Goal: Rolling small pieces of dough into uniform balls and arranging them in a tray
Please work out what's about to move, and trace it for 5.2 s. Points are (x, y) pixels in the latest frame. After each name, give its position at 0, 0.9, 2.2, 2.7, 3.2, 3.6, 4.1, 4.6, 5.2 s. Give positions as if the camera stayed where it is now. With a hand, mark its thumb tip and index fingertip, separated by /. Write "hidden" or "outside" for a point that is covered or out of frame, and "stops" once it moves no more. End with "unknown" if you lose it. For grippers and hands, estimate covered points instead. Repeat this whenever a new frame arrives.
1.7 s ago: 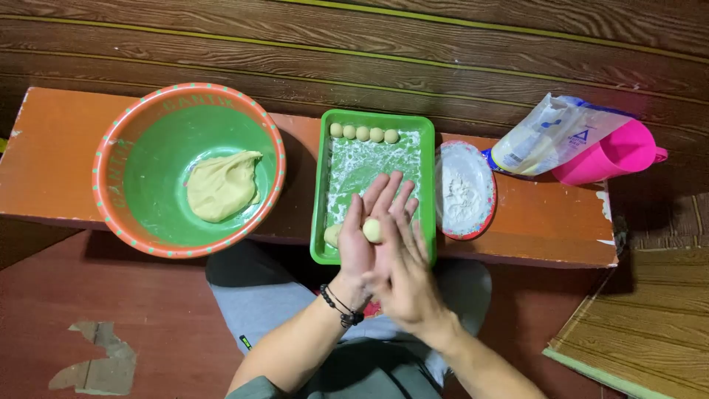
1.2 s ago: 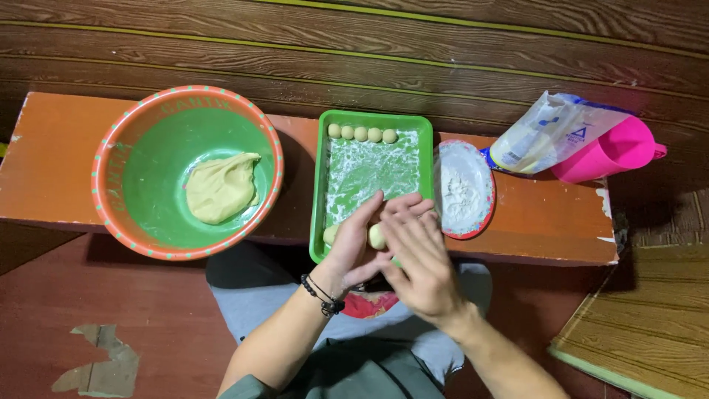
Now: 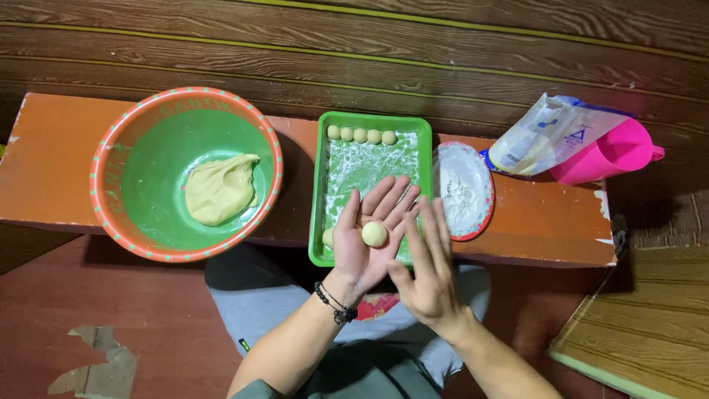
left hand: (357, 190)/(394, 177) (366, 189)/(412, 188) (368, 195)/(401, 184) (387, 192)/(418, 195) (375, 195)/(412, 202) (369, 199)/(393, 180) (355, 193)/(399, 185) (375, 199)/(409, 189) (355, 200)/(392, 180)
right hand: (387, 263)/(404, 215) (385, 265)/(397, 213) (391, 250)/(413, 203) (370, 261)/(376, 224) (371, 254)/(375, 221) (376, 251)/(383, 220) (381, 253)/(392, 218) (369, 254)/(377, 222) (375, 250)/(386, 225)

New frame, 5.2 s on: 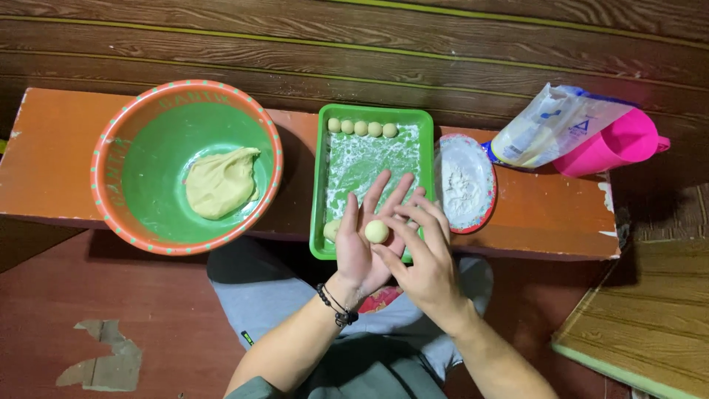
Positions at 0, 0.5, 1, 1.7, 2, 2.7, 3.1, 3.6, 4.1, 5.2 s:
left hand: (352, 192)/(389, 172) (354, 191)/(389, 179) (354, 194)/(387, 174) (348, 195)/(385, 178) (347, 192)/(394, 178) (370, 195)/(400, 177) (361, 187)/(408, 180) (356, 189)/(394, 174) (368, 194)/(409, 182) (368, 209)/(372, 172)
right hand: (372, 242)/(383, 217) (380, 249)/(398, 210) (367, 266)/(375, 211) (390, 271)/(402, 212) (375, 280)/(369, 220) (373, 250)/(381, 213) (368, 252)/(375, 215) (377, 246)/(388, 208) (371, 253)/(377, 220) (374, 255)/(390, 217)

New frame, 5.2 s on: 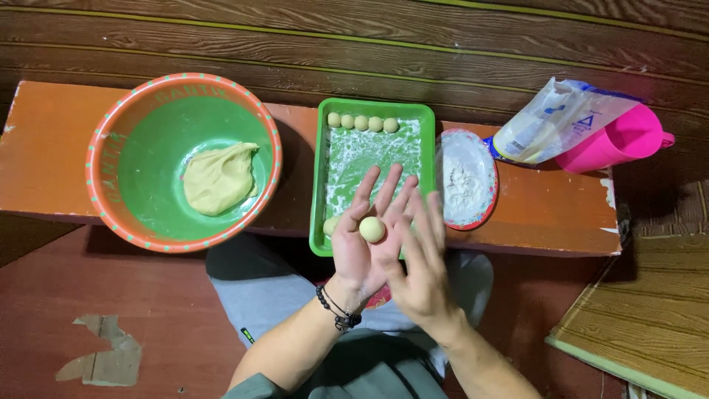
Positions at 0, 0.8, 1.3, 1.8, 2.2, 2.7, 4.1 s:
left hand: (372, 205)/(377, 168) (365, 194)/(391, 177) (386, 206)/(400, 172) (373, 196)/(385, 169) (383, 208)/(388, 170) (364, 193)/(392, 178) (381, 204)/(391, 175)
right hand: (377, 253)/(394, 214) (395, 277)/(393, 225) (388, 246)/(412, 213) (401, 254)/(437, 211) (381, 248)/(395, 216) (409, 238)/(414, 212) (407, 239)/(423, 206)

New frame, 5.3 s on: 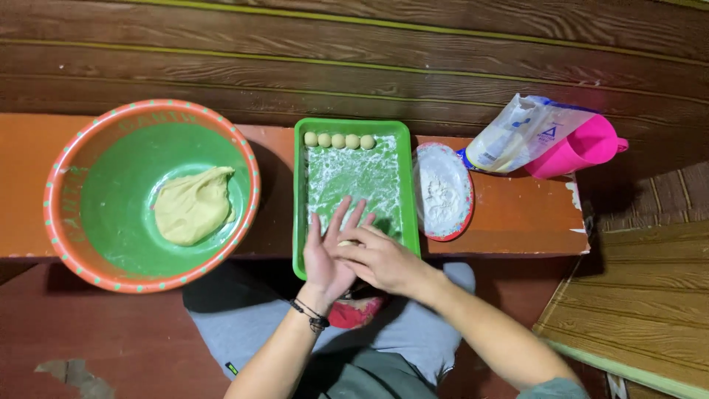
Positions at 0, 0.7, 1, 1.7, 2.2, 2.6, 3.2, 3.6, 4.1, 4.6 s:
small dough ball: (347, 245) (383, 144) stops
small oblong dough lump: (317, 246) (317, 246) (317, 246) (317, 246) (317, 246) (317, 246) (327, 242) (334, 239) (343, 236) (340, 237)
left hand: (313, 213)/(348, 197) (330, 241)/(341, 234) (334, 242)/(345, 236) (335, 242)/(346, 237) (311, 208)/(356, 195) (355, 215)/(342, 184) (331, 255)/(339, 240) (326, 258)/(338, 232) (337, 242)/(334, 238) (342, 241)/(340, 240)
right hand: (342, 262)/(329, 251) (382, 156)/(382, 130) (377, 152)/(381, 135) (373, 151)/(380, 126) (315, 244)/(309, 218) (363, 234)/(351, 192) (340, 254)/(339, 230) (333, 257)/(338, 240) (343, 239)/(343, 227) (354, 229)/(355, 223)

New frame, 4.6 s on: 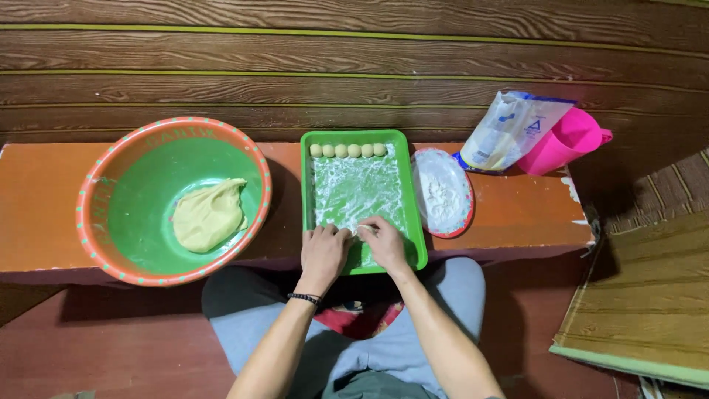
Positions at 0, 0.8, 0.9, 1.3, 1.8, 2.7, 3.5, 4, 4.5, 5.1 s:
small dough piece: hidden hidden hidden (364, 237) (388, 232) (389, 221) (357, 237) (339, 227) (352, 234) (354, 236)
left hand: (350, 240)/(347, 240) (334, 234)/(336, 219) (334, 232)/(336, 220) (347, 241)/(344, 239) (344, 233)/(344, 220) (341, 233)/(343, 214) (363, 240)/(359, 221) (344, 228)/(344, 216) (353, 237)/(357, 223) (355, 238)/(358, 227)
right hand: (360, 230)/(361, 223) (373, 219)/(365, 211) (359, 222)/(349, 214) (349, 234)/(352, 234) (385, 206)/(383, 222) (391, 200)/(381, 213) (365, 232)/(356, 219) (359, 201)/(356, 192) (355, 155)/(354, 137) (356, 153)/(355, 142)

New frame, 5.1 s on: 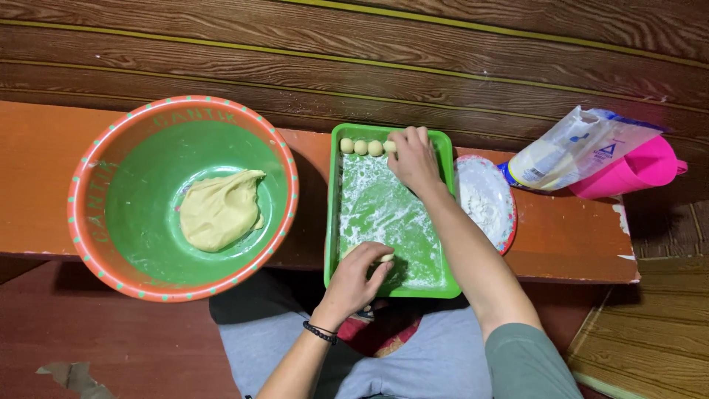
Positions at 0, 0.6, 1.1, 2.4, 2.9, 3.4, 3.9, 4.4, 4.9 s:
small dough ball: (423, 155) (423, 155) (418, 153) (408, 157) stops
small dough ball: hidden (397, 237) (368, 238) (394, 251) (403, 265) (415, 269) (447, 251) (456, 254) hidden
small dough piece: (385, 257) (385, 275) (385, 275) (385, 275) (385, 275) (385, 275) hidden hidden hidden
left hand: (389, 264)/(395, 252) (394, 248)/(388, 227) (375, 240)/(368, 222) (388, 255)/(387, 235) (397, 257)/(394, 248) (403, 259)/(398, 251) (403, 254)/(404, 248) (410, 259)/(412, 248) (376, 232)/(416, 231)
right hand: (392, 154)/(392, 142) (397, 248)/(394, 220) (416, 164)/(426, 138) (391, 258)/(390, 233) (394, 268)/(394, 249) (403, 267)/(405, 255) (434, 247)/(441, 238) (440, 239)/(436, 224) (356, 286)/(366, 228)

